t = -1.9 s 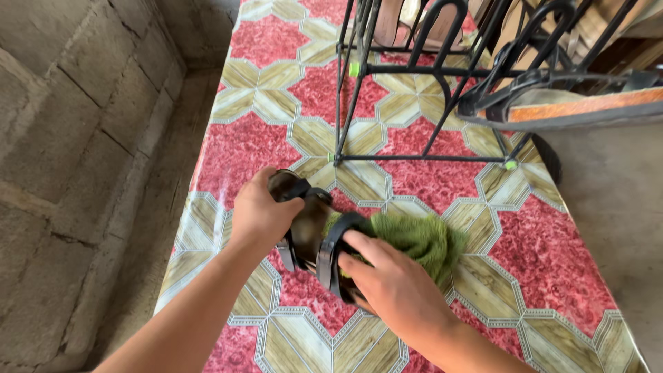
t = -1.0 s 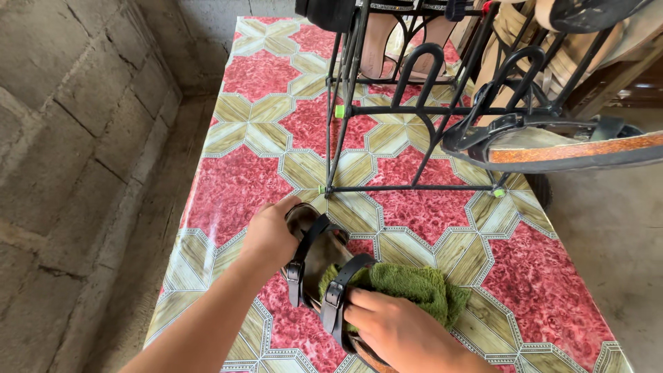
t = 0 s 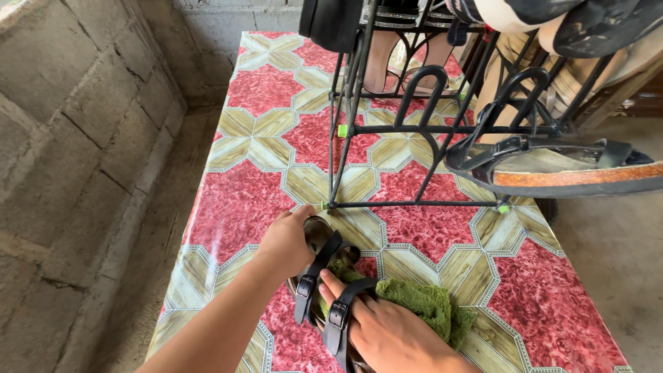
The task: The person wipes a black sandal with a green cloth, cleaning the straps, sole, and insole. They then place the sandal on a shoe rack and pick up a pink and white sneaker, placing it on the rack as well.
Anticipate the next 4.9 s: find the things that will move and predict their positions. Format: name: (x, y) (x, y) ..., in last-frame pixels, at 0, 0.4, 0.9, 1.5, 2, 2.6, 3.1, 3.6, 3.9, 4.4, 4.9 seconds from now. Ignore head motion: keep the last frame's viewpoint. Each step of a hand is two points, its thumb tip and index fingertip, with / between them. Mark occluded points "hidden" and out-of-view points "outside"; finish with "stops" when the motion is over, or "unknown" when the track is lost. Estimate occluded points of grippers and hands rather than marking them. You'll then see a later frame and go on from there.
black two-strap sandal: (329, 290) (336, 288) (349, 282) (378, 298) stops
green cloth: (416, 305) (418, 307) (408, 297) (433, 278) (439, 275) (454, 259) (456, 282) (473, 328) (457, 321) (464, 320) (422, 277)
pink, grey and white sneaker: hidden hidden hidden (384, 217) (403, 212) (407, 226) (394, 253) (301, 266) (277, 267) (276, 275) (279, 276)
left hand: (306, 252)/(312, 209) (302, 252)/(309, 216) (330, 215)/(326, 207) (381, 190)/(372, 173) (388, 169)/(385, 161) (342, 183)/(356, 186) (326, 184)/(339, 180) (251, 197)/(267, 188) (239, 203)/(254, 200) (246, 198)/(243, 195) (337, 213)/(328, 216)
right hand: (355, 337)/(333, 287) (362, 361)/(358, 340) (410, 284)/(405, 256) (426, 189)/(432, 131) (392, 187)/(392, 178) (398, 197)/(400, 198) (400, 192)/(393, 227) (387, 270)/(412, 263) (377, 299)/(383, 244) (406, 260)/(414, 249) (399, 255)/(412, 226)

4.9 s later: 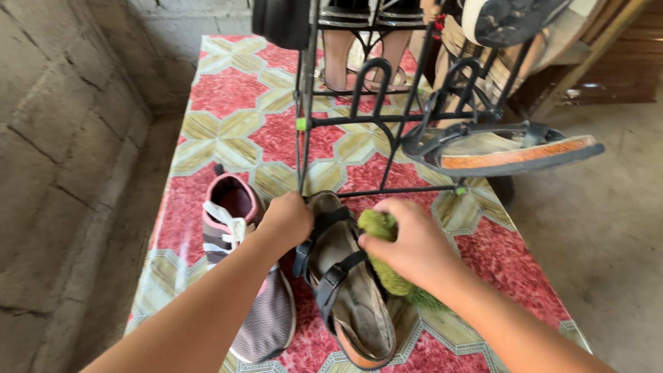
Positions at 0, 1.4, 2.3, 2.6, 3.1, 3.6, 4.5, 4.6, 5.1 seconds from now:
black two-strap sandal: (345, 278) (363, 237) (346, 217) (325, 222) (302, 222) (305, 217) (354, 211) (348, 217) (354, 215)
green cloth: (388, 259) (412, 202) (407, 189) (370, 181) (376, 205) (360, 180) (404, 184) (390, 190) (394, 193)
left hand: (308, 207)/(300, 210) (351, 179)/(351, 162) (340, 165)/(360, 133) (341, 174)/(344, 142) (329, 180)/(333, 153) (327, 177)/(332, 147) (365, 223)/(374, 123) (361, 211)/(365, 112) (357, 208)/(365, 123)
right hand: (366, 240)/(377, 212) (411, 174)/(410, 135) (400, 147)/(416, 110) (369, 184)/(360, 130) (370, 187)/(353, 143) (368, 191)/(339, 151) (394, 156)/(365, 116) (391, 172)/(353, 137) (391, 164)/(359, 134)

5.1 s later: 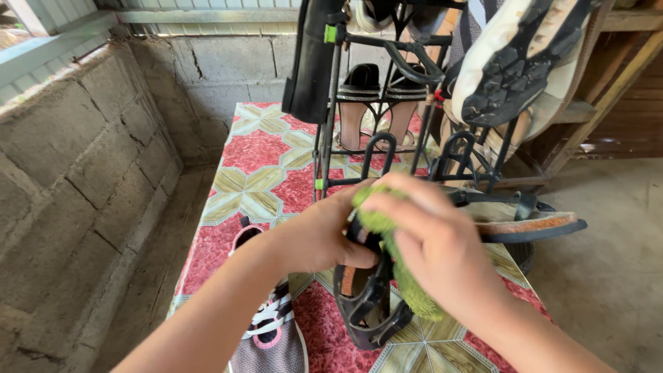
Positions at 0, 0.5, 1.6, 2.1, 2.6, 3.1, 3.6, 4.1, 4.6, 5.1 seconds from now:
black two-strap sandal: (365, 280) (365, 277) (357, 280) (354, 275) (354, 264) (352, 260) (355, 262) stops
green cloth: (402, 254) (406, 259) (402, 248) (400, 240) (405, 231) (401, 227) (404, 229) stops
black loop hook of the shoe rack: (414, 63) (414, 63) (414, 63) (421, 45) (416, 1) (410, 2) (414, 4) (405, 8) (405, 9) (409, 0)
left hand: (370, 264)/(379, 187) (374, 265)/(388, 191) (385, 220)/(365, 169) (379, 218)/(372, 167) (388, 219)/(384, 170) (387, 217)/(382, 171) (389, 217)/(385, 170) stops
right hand: (400, 227)/(372, 202) (399, 222)/(372, 194) (397, 148)/(422, 109) (431, 87)/(453, 60) (420, 28)/outside (402, 35)/outside (417, 37)/outside (395, 73)/(424, 13) (406, 78)/(425, 30) (388, 73)/outside

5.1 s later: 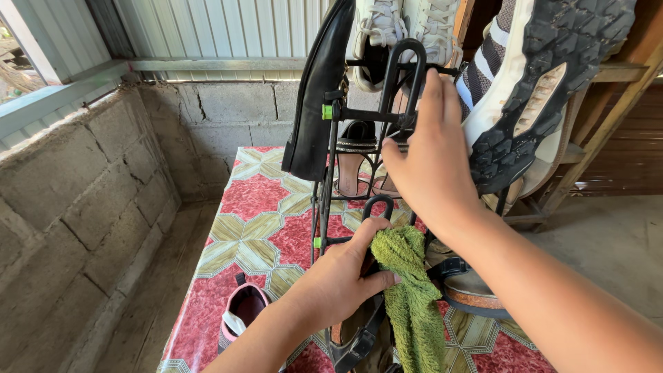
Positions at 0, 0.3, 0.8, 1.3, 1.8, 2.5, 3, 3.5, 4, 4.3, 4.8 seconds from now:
black two-strap sandal: (358, 329) (358, 336) (359, 341) (375, 354) (378, 345) (369, 344) (364, 348) (362, 347) (358, 348) (357, 348) (360, 343)
green cloth: (410, 292) (401, 301) (398, 308) (403, 319) (413, 337) (403, 337) (397, 341) (394, 342) (388, 356) (387, 354) (397, 350)
left hand: (393, 282)/(386, 228) (383, 272)/(379, 213) (380, 282)/(368, 217) (392, 328)/(387, 235) (385, 330)/(373, 236) (375, 329)/(364, 241) (374, 326)/(360, 233) (373, 323)/(357, 230) (368, 357)/(353, 225) (373, 358)/(358, 227) (374, 354)/(352, 228)
right hand: (387, 137)/(433, 59) (366, 235)/(372, 208) (386, 270)/(392, 231) (379, 281)/(376, 258) (386, 255)/(387, 234) (373, 258)/(374, 237) (367, 266)/(368, 244) (366, 271)/(364, 249) (352, 299)/(348, 267) (358, 301)/(356, 270) (361, 274)/(360, 250)

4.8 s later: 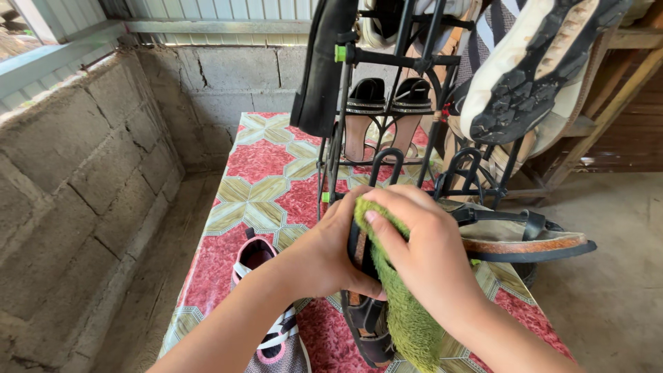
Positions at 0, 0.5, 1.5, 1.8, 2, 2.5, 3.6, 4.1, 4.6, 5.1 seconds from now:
black two-strap sandal: (365, 290) (360, 283) (363, 293) (371, 298) (362, 280) (342, 257) (334, 296) (323, 285) (306, 268) (319, 275)
green cloth: (402, 290) (406, 274) (404, 294) (406, 294) (407, 293) (402, 283) (377, 298) (396, 273) (447, 282) (349, 239)
left hand: (378, 299)/(358, 183) (383, 302)/(331, 201) (365, 306)/(336, 226) (375, 308)/(355, 221) (379, 298)/(326, 196) (373, 277)/(319, 231) (329, 229)/(381, 254) (292, 207)/(349, 238) (266, 183)/(312, 215) (283, 186)/(329, 217)
right hand: (368, 221)/(368, 199) (388, 218)/(387, 188) (377, 271)/(363, 248) (368, 255)/(357, 233) (387, 259)/(379, 237) (409, 225)/(405, 199) (353, 209)/(360, 193) (373, 164)/(379, 146) (397, 260)/(390, 227) (326, 221)/(320, 184)

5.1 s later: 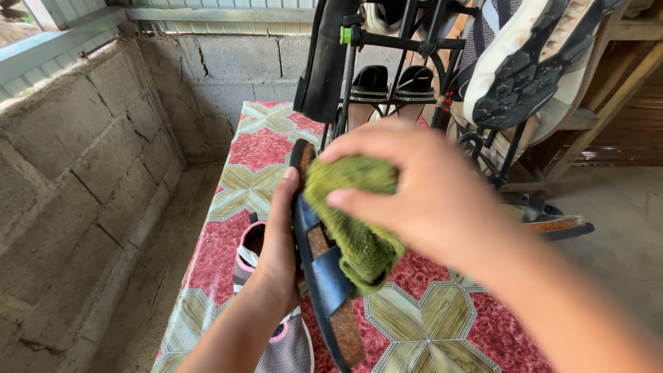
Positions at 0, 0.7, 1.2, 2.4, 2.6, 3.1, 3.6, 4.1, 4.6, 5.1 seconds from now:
black two-strap sandal: (323, 259) (330, 275) (322, 268) (323, 262) (324, 265) (289, 232) (281, 230) (301, 237) (291, 233) (290, 235)
green cloth: (354, 220) (319, 228) (316, 226) (357, 287) (353, 287) (341, 268) (341, 275) (339, 263) (323, 270) (326, 258)
left hand: (289, 172)/(333, 204) (311, 180)/(347, 217) (313, 183)/(339, 213) (316, 190)/(327, 210) (313, 188)/(330, 212) (258, 170)/(286, 192) (254, 172)/(278, 199) (281, 181)/(282, 202) (283, 176)/(283, 197) (272, 177)/(286, 200)
right hand: (332, 202)/(326, 167) (320, 231)/(329, 214) (324, 238)/(328, 216) (330, 251)/(329, 227) (323, 246)/(327, 221) (323, 252)/(325, 226) (319, 253)/(319, 224) (313, 224)/(313, 204) (299, 233)/(302, 208) (300, 224)/(303, 199)

